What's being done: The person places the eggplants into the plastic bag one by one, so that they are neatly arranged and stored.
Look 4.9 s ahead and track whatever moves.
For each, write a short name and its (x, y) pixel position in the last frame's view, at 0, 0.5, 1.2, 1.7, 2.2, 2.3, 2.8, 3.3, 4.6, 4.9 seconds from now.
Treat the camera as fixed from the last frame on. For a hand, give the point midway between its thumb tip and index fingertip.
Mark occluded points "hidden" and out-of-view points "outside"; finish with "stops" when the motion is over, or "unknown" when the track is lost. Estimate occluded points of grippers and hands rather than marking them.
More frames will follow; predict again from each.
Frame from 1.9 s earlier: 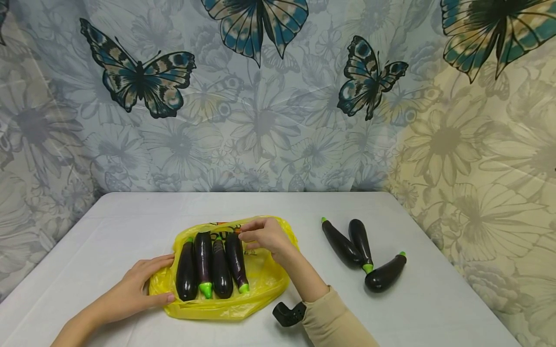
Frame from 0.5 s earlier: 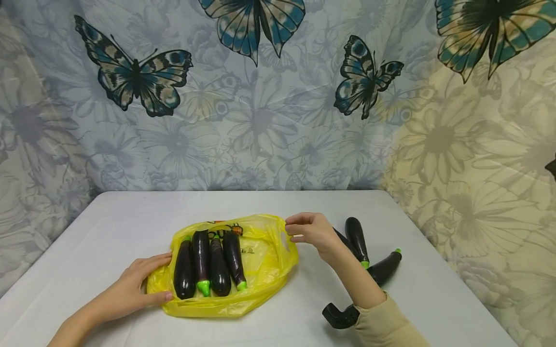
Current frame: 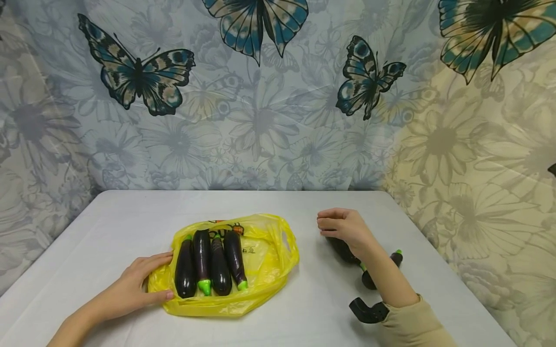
dark purple eggplant: (340, 247) (340, 247) (335, 244) (329, 246) (328, 246) (328, 246) (328, 246) (326, 241) (315, 240) (309, 241)
right hand: (326, 220) (349, 216) (337, 228) (331, 233) (331, 233) (330, 233) (330, 233) (330, 229) (321, 226) (315, 226)

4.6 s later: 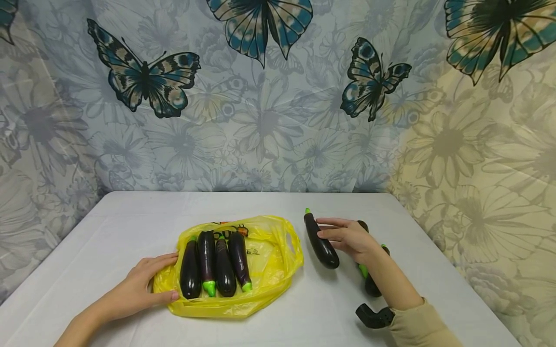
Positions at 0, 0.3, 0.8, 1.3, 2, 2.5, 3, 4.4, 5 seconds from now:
dark purple eggplant: (320, 242) (314, 243) (300, 247) (275, 255) (259, 258) stops
right hand: (325, 228) (319, 229) (305, 233) (279, 241) (260, 246) (261, 249) stops

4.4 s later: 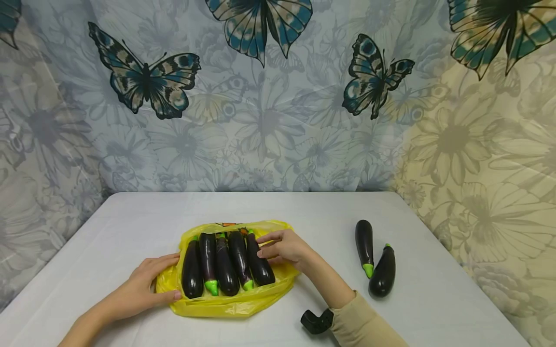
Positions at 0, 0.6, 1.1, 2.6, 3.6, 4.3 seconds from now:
right hand: (264, 249) (264, 250) (265, 251) (281, 230) (348, 218) (384, 219)

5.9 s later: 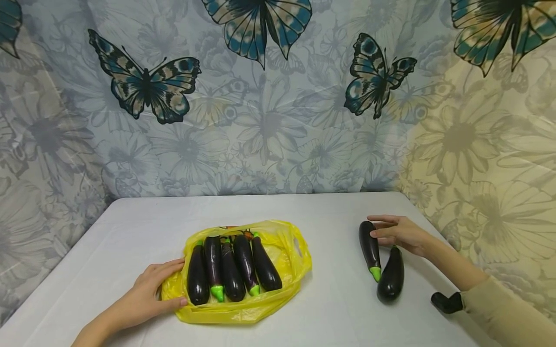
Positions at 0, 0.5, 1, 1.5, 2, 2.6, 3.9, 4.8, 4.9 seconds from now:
dark purple eggplant: (370, 248) (371, 250) (371, 252) (368, 250) (365, 247) (353, 240) (309, 251) (286, 252) (286, 251)
right hand: (380, 226) (379, 228) (378, 229) (374, 228) (374, 222) (361, 214) (317, 222) (293, 226) (292, 225)

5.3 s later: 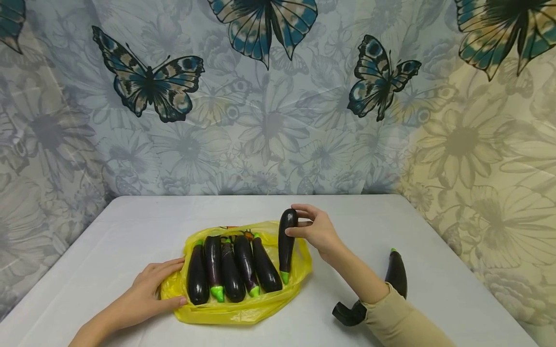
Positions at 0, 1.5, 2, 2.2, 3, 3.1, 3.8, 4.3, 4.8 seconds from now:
dark purple eggplant: (286, 243) (278, 256) stops
right hand: (295, 221) (284, 237) (287, 238) stops

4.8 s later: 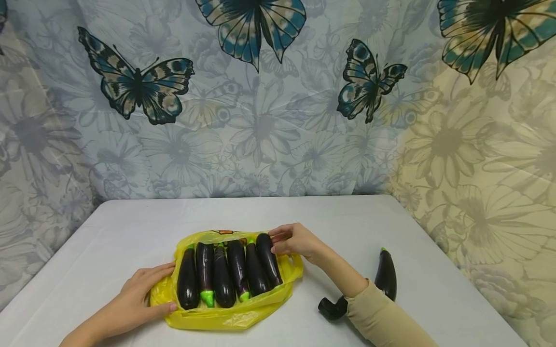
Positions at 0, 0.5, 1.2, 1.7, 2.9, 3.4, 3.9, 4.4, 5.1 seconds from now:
right hand: (277, 243) (290, 229) (375, 233) (408, 246) (390, 255) (386, 256) (386, 255) (386, 254) (378, 245)

